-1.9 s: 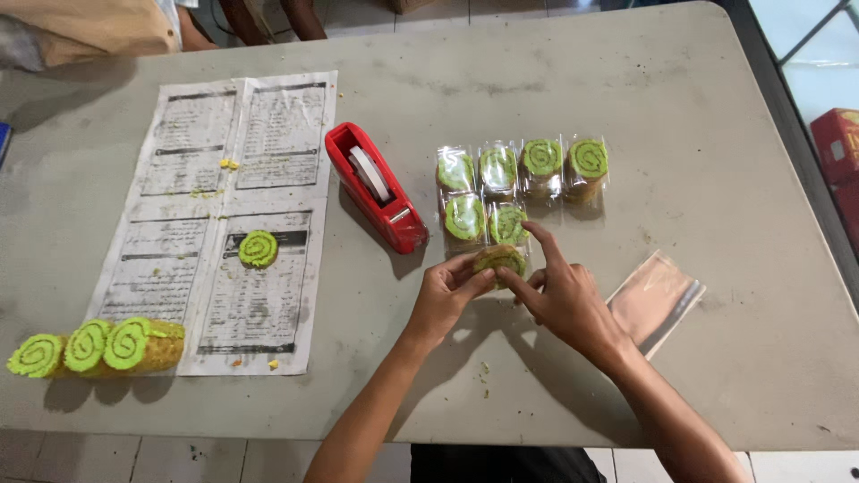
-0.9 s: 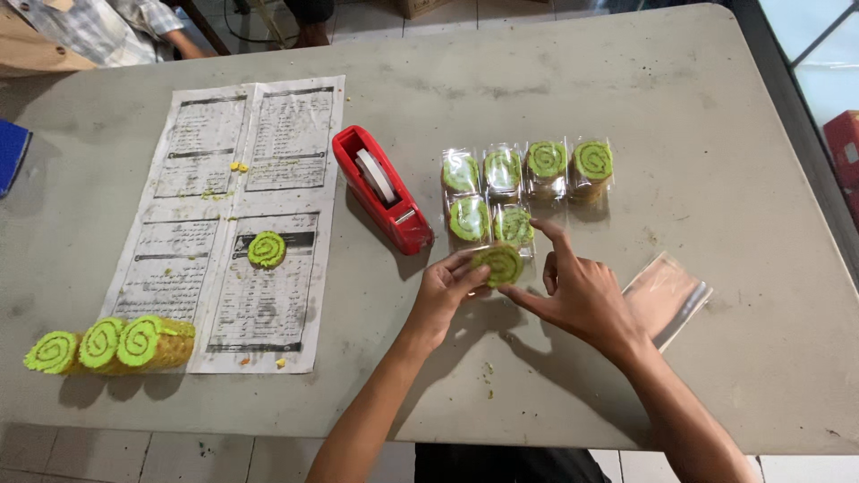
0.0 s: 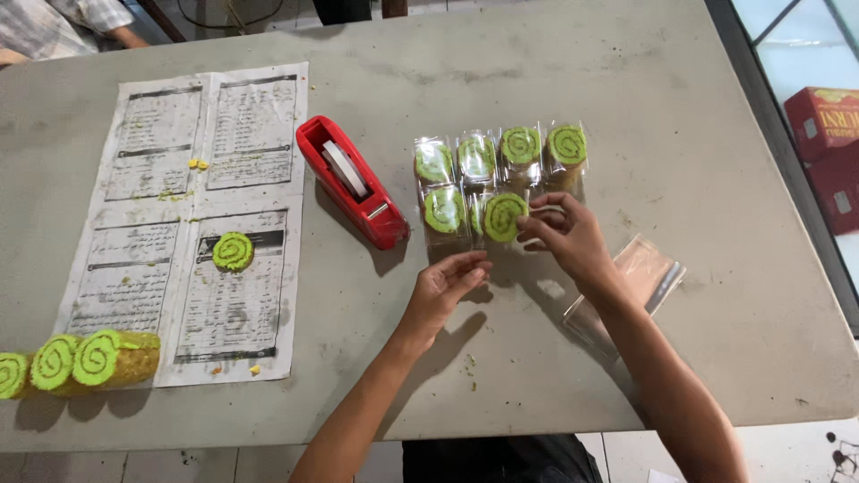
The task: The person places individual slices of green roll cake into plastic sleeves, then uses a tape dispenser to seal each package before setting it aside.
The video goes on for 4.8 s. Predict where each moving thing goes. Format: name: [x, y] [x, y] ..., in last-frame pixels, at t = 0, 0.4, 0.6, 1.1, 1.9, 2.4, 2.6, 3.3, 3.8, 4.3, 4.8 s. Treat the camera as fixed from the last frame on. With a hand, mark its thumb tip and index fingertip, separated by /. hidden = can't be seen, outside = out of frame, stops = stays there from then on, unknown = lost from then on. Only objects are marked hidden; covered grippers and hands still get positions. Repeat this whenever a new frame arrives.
green roll cake slice: [232, 251] [232, 251] [232, 251] [232, 251] [232, 251] [232, 251] [232, 251] [232, 251] [230, 255] [231, 258] [249, 320]
clear plastic sleeve: [638, 284] [638, 284] [638, 284] [629, 292] [635, 293] [605, 290] [469, 289] [282, 362] [246, 372] [244, 368] [251, 371]
left hand: [482, 273]/[485, 255] [493, 280]/[496, 265] [493, 281]/[498, 267] [488, 281]/[492, 266] [487, 279]/[490, 266] [470, 272]/[494, 255] [447, 299]/[483, 271] [263, 335]/[300, 313] [226, 345]/[265, 320] [224, 344]/[263, 318] [196, 340]/[263, 317]
right hand: [519, 222]/[534, 206] [507, 215]/[516, 198] [514, 215]/[522, 198] [658, 265]/[663, 240] [686, 242]/[681, 227] [610, 252]/[605, 245] [489, 265]/[479, 255] [277, 275]/[271, 263] [221, 264]/[213, 231] [216, 266]/[208, 241] [228, 331]/[216, 299]

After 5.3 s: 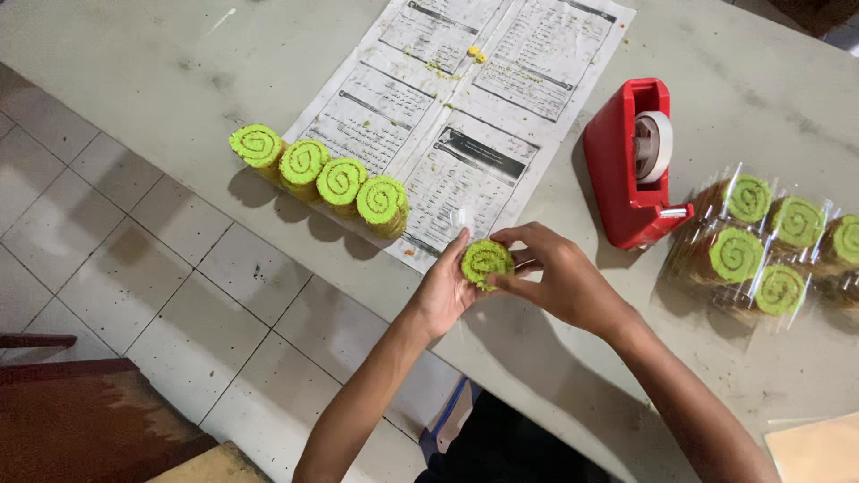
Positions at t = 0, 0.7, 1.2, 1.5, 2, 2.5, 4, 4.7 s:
green roll cake slice: [486, 263] [544, 284] [661, 328] [708, 354] [699, 363] [705, 373] [716, 382] [720, 376]
clear plastic sleeve: [481, 266] [542, 289] [671, 333] [730, 365] [728, 375] [737, 384] [743, 391] [749, 382]
left hand: [462, 230]/[500, 243] [550, 248]/[583, 263] [694, 297]/[721, 325] [755, 328]/[773, 356] [738, 337]/[744, 352] [747, 354]/[760, 366] [746, 378]/[737, 375] [745, 365]/[739, 368]
right hand: [494, 283]/[493, 237] [565, 350]/[581, 271] [688, 405]/[701, 396] [756, 447]/[739, 430] [741, 409]/[749, 402] [764, 391]/[776, 394] [784, 388]/[792, 352] [762, 399]/[771, 387]

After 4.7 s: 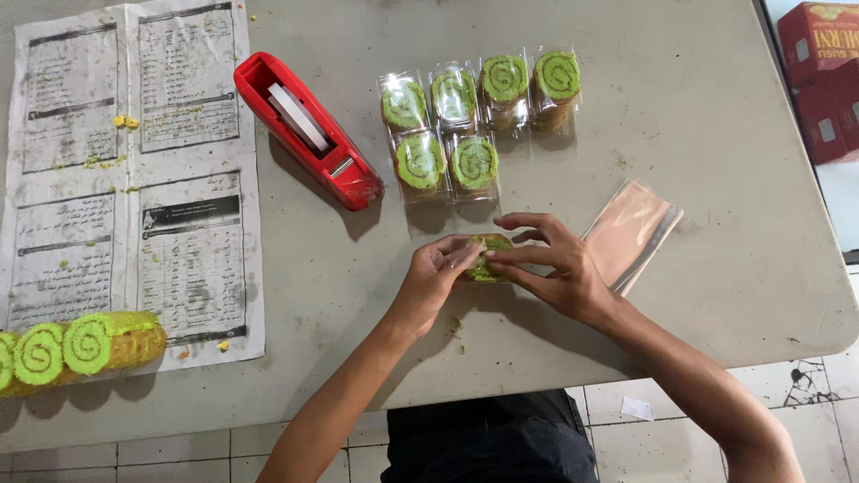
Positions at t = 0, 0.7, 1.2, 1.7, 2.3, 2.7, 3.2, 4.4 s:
green roll cake slice: [489, 258] [489, 254] [489, 254] [491, 249] [487, 246] [489, 246] [480, 256] [323, 231]
clear plastic sleeve: [486, 258] [484, 255] [487, 254] [490, 249] [487, 246] [489, 246] [480, 256] [322, 230]
left hand: [478, 245]/[488, 244] [479, 245]/[489, 238] [476, 251]/[485, 237] [492, 254]/[497, 241] [483, 250]/[485, 240] [488, 251]/[488, 243] [473, 261]/[475, 249] [315, 239]/[319, 227]
right hand: [495, 267]/[488, 256] [495, 263]/[509, 233] [501, 262]/[514, 220] [503, 257]/[520, 216] [514, 239]/[513, 235] [519, 237]/[517, 235] [508, 247]/[509, 242] [328, 151]/[336, 155]

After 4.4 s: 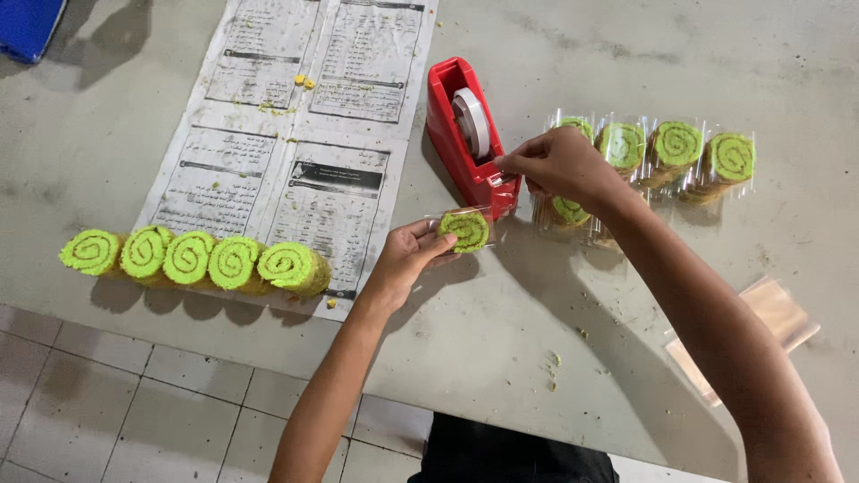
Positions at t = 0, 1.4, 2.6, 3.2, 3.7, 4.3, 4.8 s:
green roll cake slice: [463, 231] [471, 234] [482, 238] [569, 245] [573, 249] [574, 249] [570, 243]
clear plastic sleeve: [463, 229] [471, 233] [482, 237] [568, 244] [572, 248] [574, 249] [570, 242]
left hand: [457, 236]/[457, 226] [466, 240]/[465, 227] [475, 245]/[476, 232] [560, 253]/[558, 235] stops
right hand: [504, 162]/[504, 167] [516, 195]/[517, 209] [546, 264]/[546, 249] [580, 276]/[600, 246] [579, 264]/[599, 248] [572, 256]/[601, 247] [564, 262]/[599, 247]

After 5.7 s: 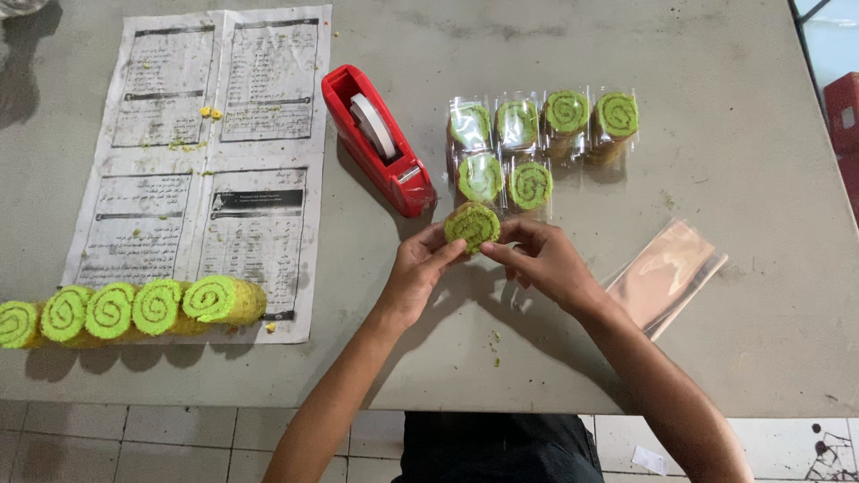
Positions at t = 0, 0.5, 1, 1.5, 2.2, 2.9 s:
green roll cake slice: [472, 227] [513, 213] [534, 181] stops
clear plastic sleeve: [472, 227] [513, 213] [534, 183] stops
left hand: [469, 240]/[470, 220] [476, 254]/[482, 235] [485, 263]/[489, 246] [487, 263]/[489, 246] [484, 261]/[487, 246] [467, 244]/[479, 241]
right hand: [490, 249]/[496, 246] [535, 210]/[530, 203] [556, 180]/[566, 171] [552, 172]/[556, 170] [553, 179]/[558, 185] [676, 204]/[658, 205]

